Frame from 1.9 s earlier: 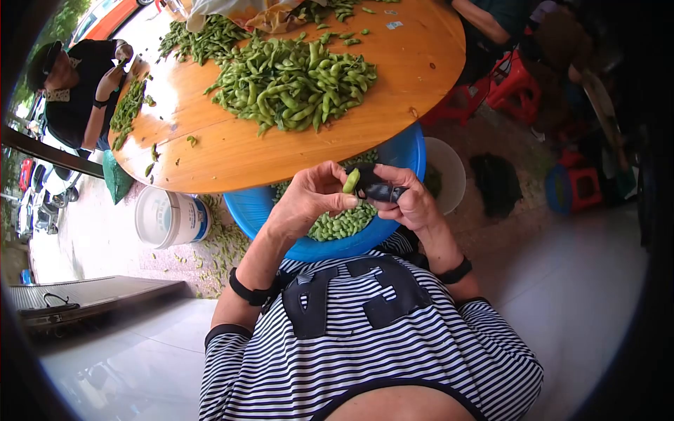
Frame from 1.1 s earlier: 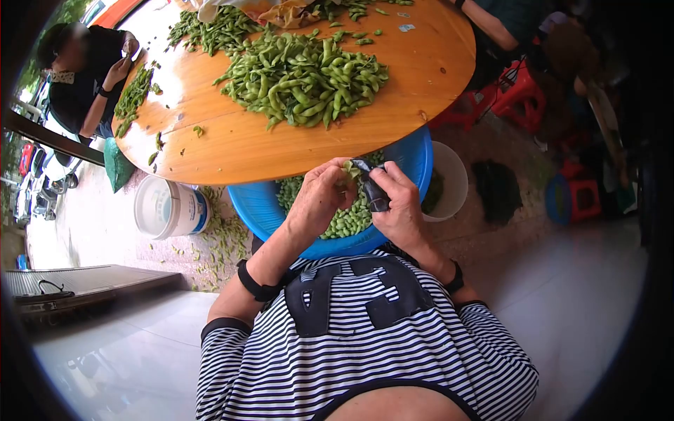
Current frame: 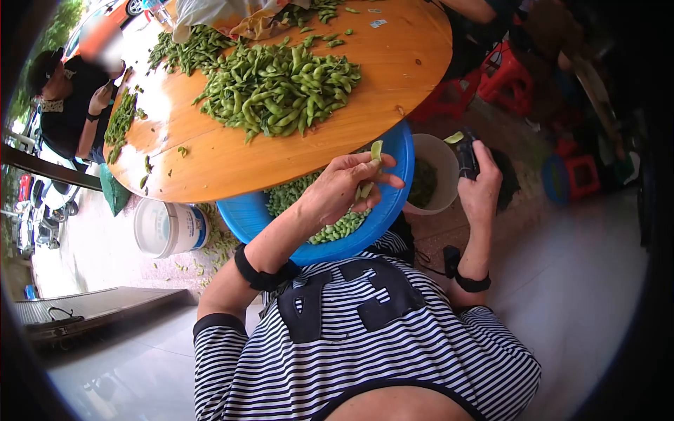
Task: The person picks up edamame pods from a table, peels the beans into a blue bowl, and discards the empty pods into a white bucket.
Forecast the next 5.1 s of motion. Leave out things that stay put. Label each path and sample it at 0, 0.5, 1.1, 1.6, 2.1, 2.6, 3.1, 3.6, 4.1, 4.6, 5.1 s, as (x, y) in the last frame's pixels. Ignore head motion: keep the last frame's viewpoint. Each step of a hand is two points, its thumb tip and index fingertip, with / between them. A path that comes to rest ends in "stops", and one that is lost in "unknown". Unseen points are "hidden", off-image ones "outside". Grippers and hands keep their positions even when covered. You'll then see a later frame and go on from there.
black handheld peeling tool: (467, 156) (435, 154) (464, 146) (378, 163) (372, 172) (378, 177) (374, 178) (360, 188) (363, 180) (453, 148) (458, 155)
green edamame pod: (375, 155) (419, 171) hidden hidden hidden hidden hidden hidden hidden hidden hidden
green edamame pod: hidden hidden hidden (340, 151) (350, 160) (355, 166) (349, 168) (339, 171) (342, 167) (442, 126) hidden
green edamame pod: hidden hidden hidden (230, 137) (230, 137) (230, 137) (230, 137) (230, 137) (230, 137) (230, 137) (270, 144)
left hand: (376, 162)/(393, 165) (385, 190)/(386, 188) (246, 116)/(238, 117) (335, 154)/(340, 153) (347, 165)/(349, 166) (349, 170)/(350, 173) (351, 171)/(348, 178) (336, 169)/(348, 166) (328, 165)/(343, 158) (328, 211)/(339, 205) (223, 138)/(226, 130)
right hand: (463, 165)/(466, 146) (431, 157)/(436, 146) (465, 149)/(468, 131) (379, 178)/(365, 155) (378, 188)/(362, 165) (383, 191)/(366, 174) (378, 191)/(362, 169) (363, 204)/(352, 172) (368, 194)/(357, 164) (453, 157)/(456, 136) (461, 157)/(463, 136)

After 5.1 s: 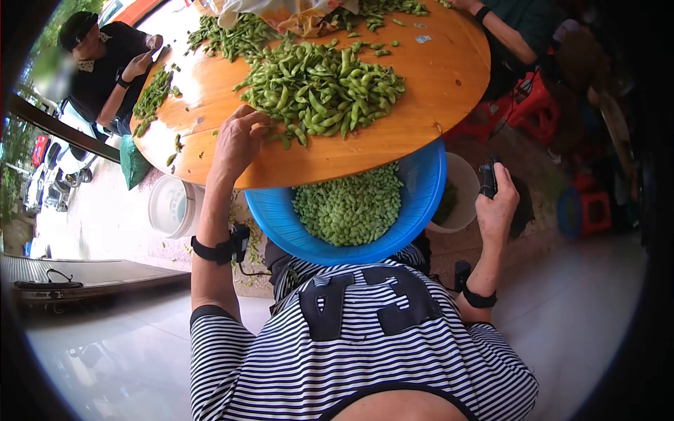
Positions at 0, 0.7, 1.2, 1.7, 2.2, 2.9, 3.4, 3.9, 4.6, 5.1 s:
black handheld peeling tool: (488, 178) (402, 189) (401, 188) (403, 195) (391, 198) (392, 194) (397, 196) (400, 193) (404, 193) (500, 184)
green edamame pod: (314, 142) (379, 166) (382, 169) (380, 180) (376, 180) (372, 176) (376, 175) (376, 179) (381, 176) hidden
left hand: (263, 129)/(267, 121) (376, 176)/(373, 175) (373, 177)/(369, 171) (381, 181)/(382, 173) (370, 173)/(384, 169) (370, 179)/(382, 161) (380, 183)/(382, 186) (369, 174)/(375, 189) (362, 190)/(381, 178) (270, 145)/(274, 135)
right hand: (489, 180)/(494, 161) (403, 204)/(385, 191) (407, 199)/(388, 188) (408, 209)/(388, 193) (392, 210)/(389, 185) (390, 204)/(390, 180) (396, 201)/(391, 180) (403, 201)/(389, 191) (401, 200)/(396, 185) (501, 189)/(505, 171)

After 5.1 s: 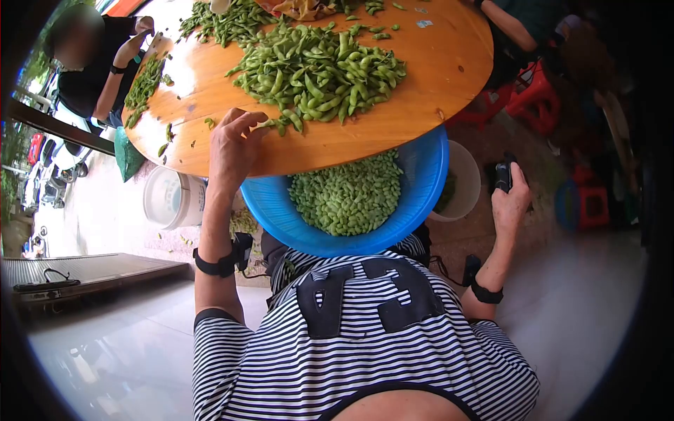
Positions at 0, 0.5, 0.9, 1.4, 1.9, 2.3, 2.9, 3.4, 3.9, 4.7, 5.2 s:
black handheld peeling tool: (503, 175) (467, 167) (417, 181) (415, 180) (406, 191) (414, 185) (444, 168) (537, 177) (507, 168) (398, 179) (401, 183)
green edamame pod: (264, 124) (259, 121) (385, 163) (403, 160) (394, 176) (406, 173) (424, 167) hidden hidden hidden hidden
green edamame pod: (281, 129) (281, 129) (281, 129) (281, 129) (281, 129) (281, 129) (281, 129) (281, 129) (276, 127) (376, 161) (377, 167)
left hand: (264, 132)/(268, 121) (259, 120)/(262, 121) (371, 159)/(378, 163) (394, 162)/(395, 165) (386, 177)/(383, 183) (361, 184)/(360, 184) (415, 170)/(413, 172) (414, 155)/(419, 146) (272, 132)/(279, 126) (374, 164)/(372, 169) (372, 165)/(371, 173)
right hand: (505, 180)/(510, 162) (463, 172)/(462, 158) (412, 198)/(403, 176) (410, 199)/(404, 176) (403, 200)/(398, 176) (412, 190)/(411, 175) (442, 170)/(435, 167) (529, 178)/(531, 162) (503, 169)/(500, 155) (399, 191)/(383, 178) (405, 189)/(387, 176)

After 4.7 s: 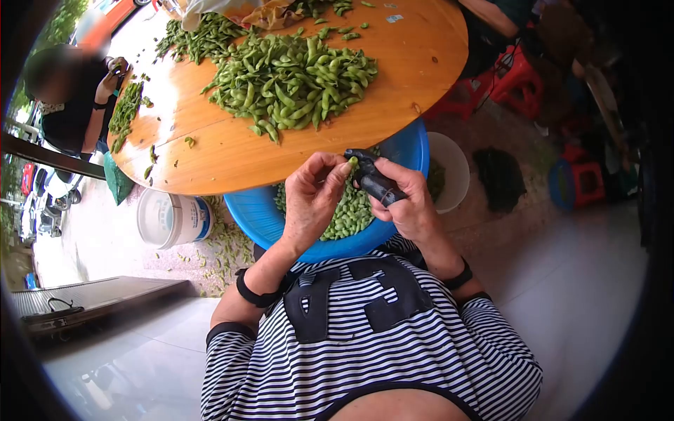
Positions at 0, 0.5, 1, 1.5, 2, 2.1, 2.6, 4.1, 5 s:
black handheld peeling tool: (375, 179) (379, 183) (372, 191) (428, 153) (496, 148) (481, 148) (379, 178) (397, 161) (487, 150)
green edamame pod: (352, 163) (353, 169) (335, 182) (410, 165) hidden hidden hidden hidden hidden
green edamame pod: (258, 129) (258, 129) (258, 129) (258, 129) (250, 133) (248, 134) (353, 166) (342, 171) hidden
left hand: (348, 167)/(347, 172) (348, 168)/(347, 176) (336, 179)/(336, 187) (371, 181)/(383, 167) (248, 136)/(251, 124) (245, 136)/(247, 127) (344, 164)/(349, 170) (344, 171)/(343, 178) (255, 134)/(257, 122)
right hand: (378, 192)/(359, 180) (384, 189)/(364, 177) (376, 195)/(367, 177) (425, 156)/(420, 144) (493, 156)/(500, 137) (480, 154)/(483, 134) (377, 191)/(367, 174) (387, 172)/(380, 155) (486, 150)/(491, 136)

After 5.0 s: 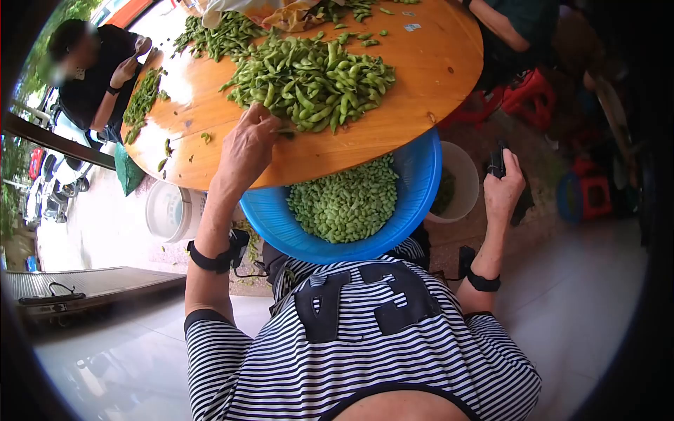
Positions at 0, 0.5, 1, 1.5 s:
black handheld peeling tool: (497, 162) (421, 162) (405, 177) (402, 179)
green edamame pod: hidden (246, 125) (315, 139) (381, 159)
left hand: (273, 134)/(276, 122) (240, 129)/(239, 125) (298, 150)/(302, 147) (370, 172)/(370, 168)
right hand: (496, 162)/(502, 149) (422, 168)/(421, 152) (403, 189)/(393, 167) (408, 189)/(388, 181)

